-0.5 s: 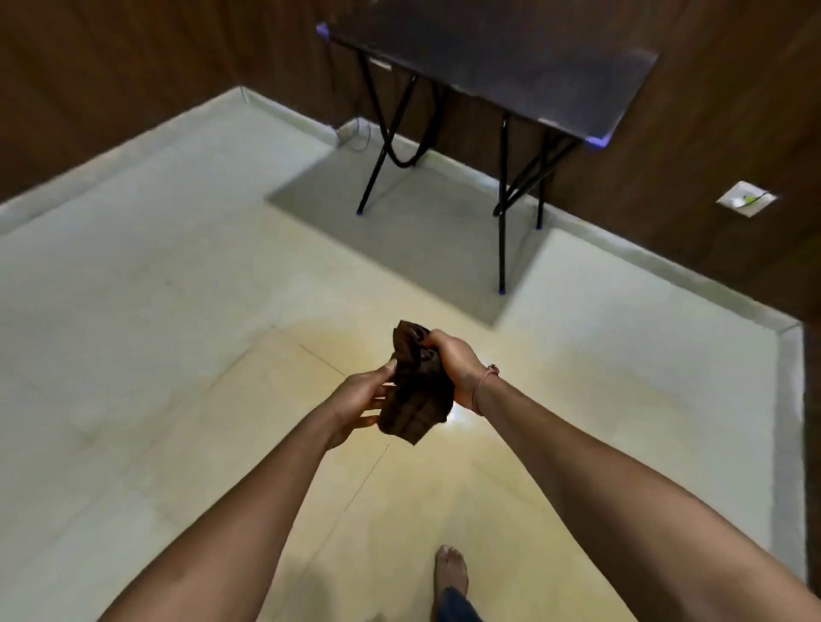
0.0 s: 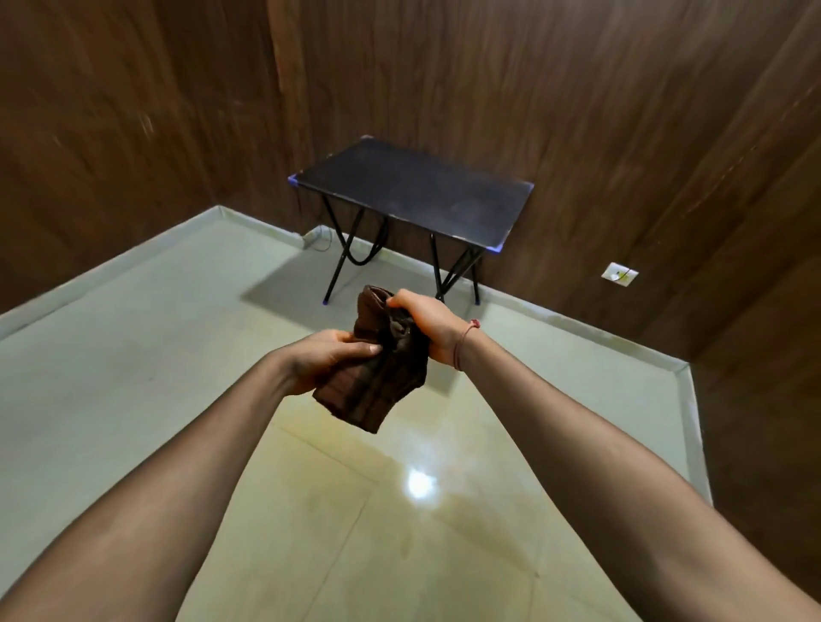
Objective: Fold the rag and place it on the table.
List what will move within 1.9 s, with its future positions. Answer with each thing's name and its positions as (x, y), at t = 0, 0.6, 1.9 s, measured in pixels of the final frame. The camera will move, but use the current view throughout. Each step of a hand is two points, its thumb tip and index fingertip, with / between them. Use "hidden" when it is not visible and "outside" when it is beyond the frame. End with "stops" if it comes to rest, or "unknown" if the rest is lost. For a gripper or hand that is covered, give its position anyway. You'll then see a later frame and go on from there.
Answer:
brown plaid rag: (377, 363) (394, 306) (410, 207)
left hand: (386, 353)/(382, 357) (394, 278)/(398, 271) (404, 186)/(411, 192)
right hand: (390, 301)/(382, 313) (418, 290)/(428, 286) (418, 205)/(419, 208)

